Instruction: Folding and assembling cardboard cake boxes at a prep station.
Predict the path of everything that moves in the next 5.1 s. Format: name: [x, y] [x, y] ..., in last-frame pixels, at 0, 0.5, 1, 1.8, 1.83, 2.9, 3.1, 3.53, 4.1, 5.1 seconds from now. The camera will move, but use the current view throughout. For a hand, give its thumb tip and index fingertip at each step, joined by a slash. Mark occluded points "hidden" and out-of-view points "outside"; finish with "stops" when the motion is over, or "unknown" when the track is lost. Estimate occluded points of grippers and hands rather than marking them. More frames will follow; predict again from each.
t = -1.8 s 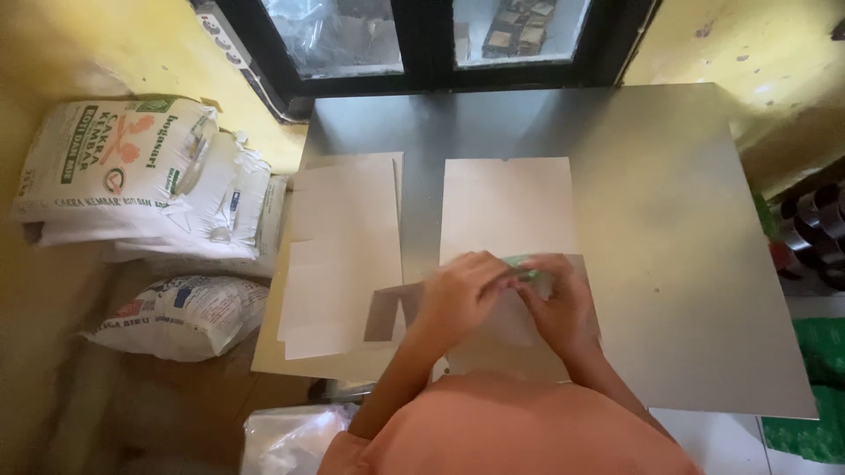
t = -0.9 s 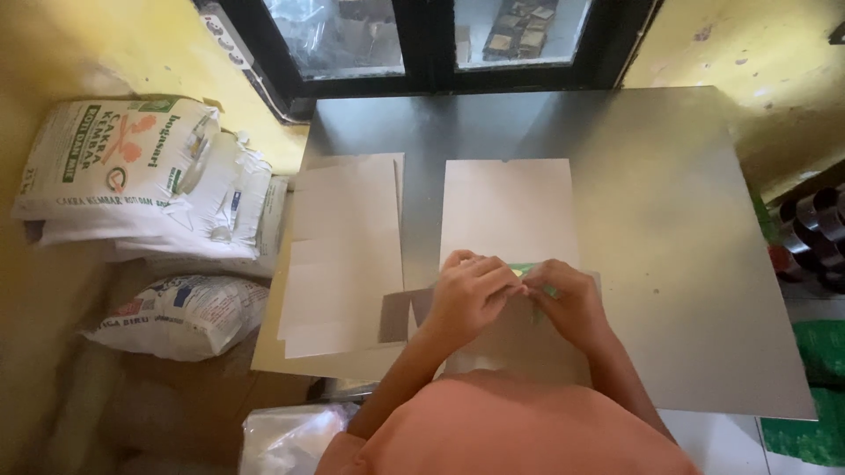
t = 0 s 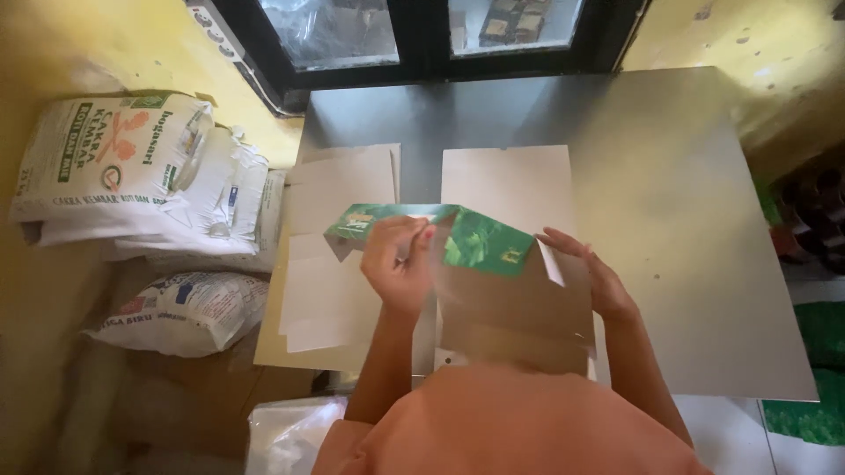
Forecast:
green printed cardboard cake box: [478, 274] [476, 276] [472, 281] [514, 264] [514, 262] [495, 234] [496, 236] [494, 240] [493, 244] [504, 252]
left hand: [429, 227]/[422, 227] [456, 240]/[449, 239] [433, 227]/[422, 227] [498, 279]/[493, 268] [506, 291]/[502, 280] [502, 304]/[496, 308] [508, 314]/[500, 318] [516, 321]/[506, 322] [523, 327]/[520, 325] [509, 322]/[502, 324]
right hand: [585, 246]/[550, 230] [537, 256]/[540, 255] [557, 314]/[531, 302] [539, 276]/[539, 297] [540, 276]/[538, 297] [535, 300]/[534, 312] [523, 305]/[523, 312] [528, 306]/[524, 315] [535, 314]/[532, 324] [546, 325]/[548, 337]

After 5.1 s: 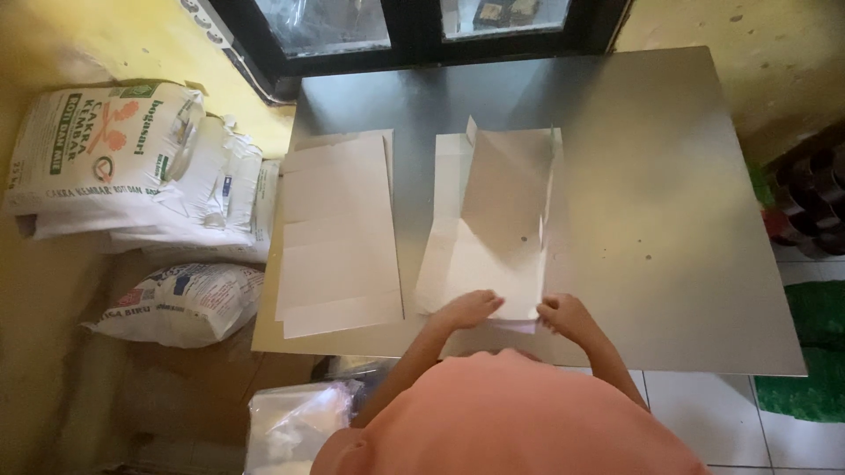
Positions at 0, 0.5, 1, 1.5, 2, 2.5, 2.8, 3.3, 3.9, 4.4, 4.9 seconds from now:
left hand: [501, 304]/[495, 308] [450, 298]/[434, 298] [442, 300]/[437, 304] [445, 290]/[443, 289] [442, 287]/[448, 289] [453, 291]/[449, 298] [456, 291]/[452, 297] [470, 301]/[462, 306] [472, 294]/[476, 300] [476, 306]/[477, 310] [471, 326]/[466, 330]
right hand: [538, 307]/[540, 319] [565, 314]/[571, 320] [563, 321]/[564, 311] [546, 282]/[566, 257] [493, 302]/[495, 301] [475, 314]/[478, 313] [471, 322]/[471, 318] [480, 312]/[478, 302] [482, 310]/[479, 302] [482, 311]/[481, 306] [473, 335]/[475, 332]

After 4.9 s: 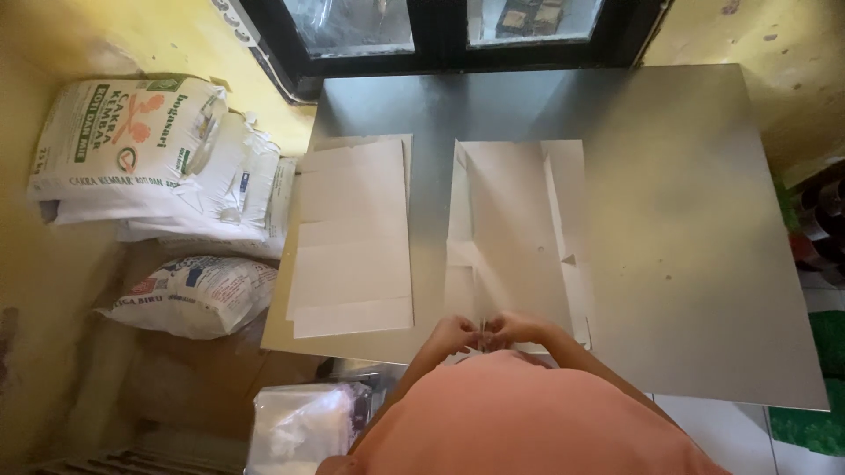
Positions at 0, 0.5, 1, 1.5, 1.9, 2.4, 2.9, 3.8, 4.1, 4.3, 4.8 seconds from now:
green printed cardboard cake box: [518, 253] [515, 254] [515, 254] [515, 258] [514, 261] [517, 260] [525, 253] [528, 286] stops
left hand: [482, 334]/[476, 337] [475, 324]/[471, 336] [485, 300]/[466, 288] [478, 281]/[464, 272] [470, 283]/[455, 271] [473, 286]/[477, 266] [471, 285]/[468, 279] [468, 297]/[461, 302] [467, 298]/[471, 300] [469, 298]/[464, 301] [465, 293]/[463, 296]
right hand: [485, 343]/[486, 340] [483, 342]/[479, 343] [483, 338]/[482, 338] [484, 354]/[481, 353] [484, 361]/[481, 356] [484, 260]/[493, 247] [487, 254]/[489, 243] [479, 304]/[478, 295] stops

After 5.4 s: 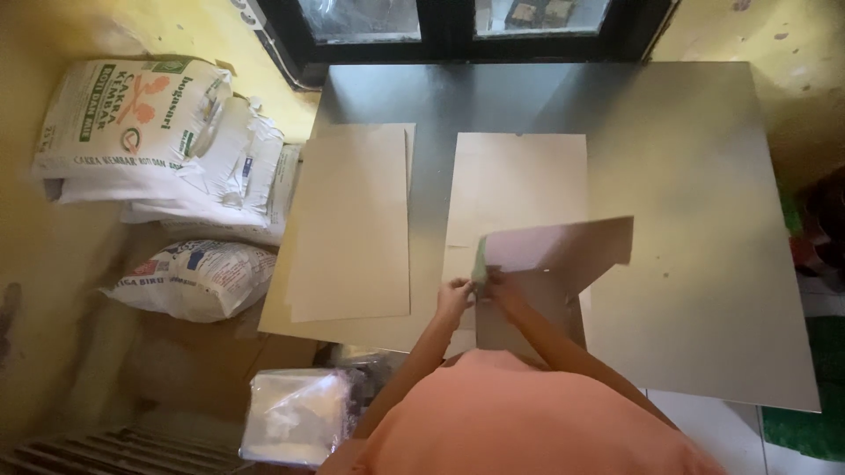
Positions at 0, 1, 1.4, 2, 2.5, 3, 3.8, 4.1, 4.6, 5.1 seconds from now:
green printed cardboard cake box: [539, 280] [536, 282] [524, 288] [527, 303] [447, 299] [445, 298] [444, 308] stops
left hand: [471, 281]/[474, 283] [477, 294]/[473, 281] [468, 287]/[463, 277] [494, 324]/[500, 309] [507, 260]/[493, 272] [495, 267]/[477, 260] [440, 305]/[431, 297] [428, 319]/[420, 311] [415, 331]/[412, 323] [409, 338]/[411, 330]
right hand: [482, 280]/[476, 275] [491, 278]/[489, 274] [558, 288]/[559, 283] [566, 296]/[572, 289] [515, 291]/[508, 273] [517, 280]/[513, 259] [500, 258]/[508, 258] [499, 258]/[505, 258] [496, 257]/[503, 262] [494, 251]/[502, 255]

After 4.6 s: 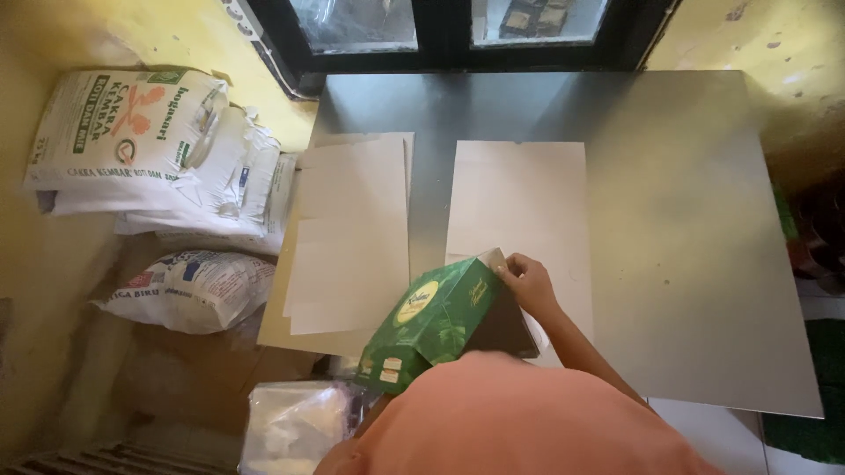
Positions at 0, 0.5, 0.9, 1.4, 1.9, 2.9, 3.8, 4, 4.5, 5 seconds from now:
green printed cardboard cake box: [444, 323] [445, 321] [447, 316] [449, 318] [451, 319] [442, 319] [476, 288] [475, 282] [462, 289] [465, 288]
left hand: [417, 346]/[414, 336] [411, 353]/[412, 343] [408, 354]/[412, 345] [402, 361]/[410, 352] [398, 360]/[410, 353] [438, 294]/[455, 293] [433, 272]/[446, 273] [436, 270]/[450, 272] [413, 270]/[434, 263] [416, 268]/[428, 265]
right hand: [497, 269]/[503, 273] [494, 263]/[502, 267] [502, 262]/[514, 267] [500, 271]/[513, 273] [501, 269]/[509, 272] [491, 267]/[496, 261] [539, 261]/[552, 250] [525, 276]/[527, 245] [507, 268]/[496, 249] [498, 271]/[486, 257]

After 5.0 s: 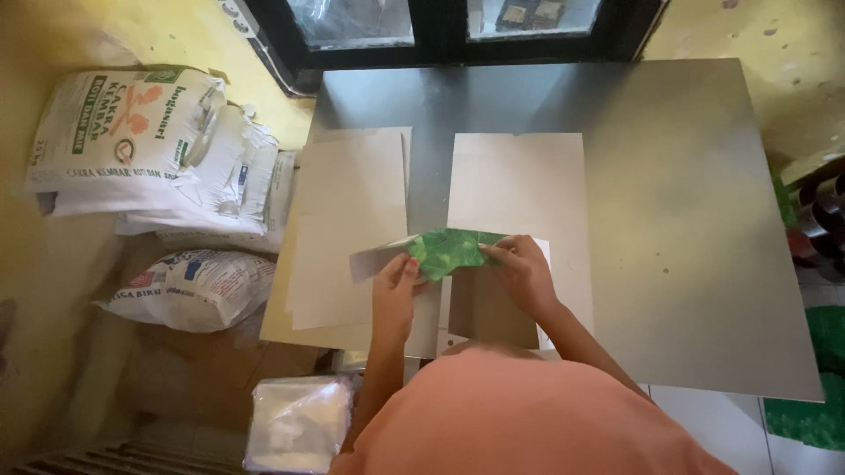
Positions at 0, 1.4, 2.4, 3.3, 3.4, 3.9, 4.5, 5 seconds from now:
green printed cardboard cake box: [462, 277] [466, 273] [455, 263] [453, 273] [449, 277] [443, 273] [466, 268] [457, 268]
left hand: [413, 258]/[425, 255] [432, 268]/[430, 260] [464, 274]/[460, 270] [472, 274]/[468, 262] [471, 275]/[469, 264] [473, 282]/[474, 276] [472, 270]/[472, 252] [481, 282]/[483, 268]
right hand: [495, 260]/[483, 246] [495, 259]/[479, 245] [487, 263]/[494, 258] [493, 280]/[502, 276] [492, 281]/[499, 278] [490, 285]/[497, 282] [482, 289]/[489, 271] [490, 289]/[498, 239]

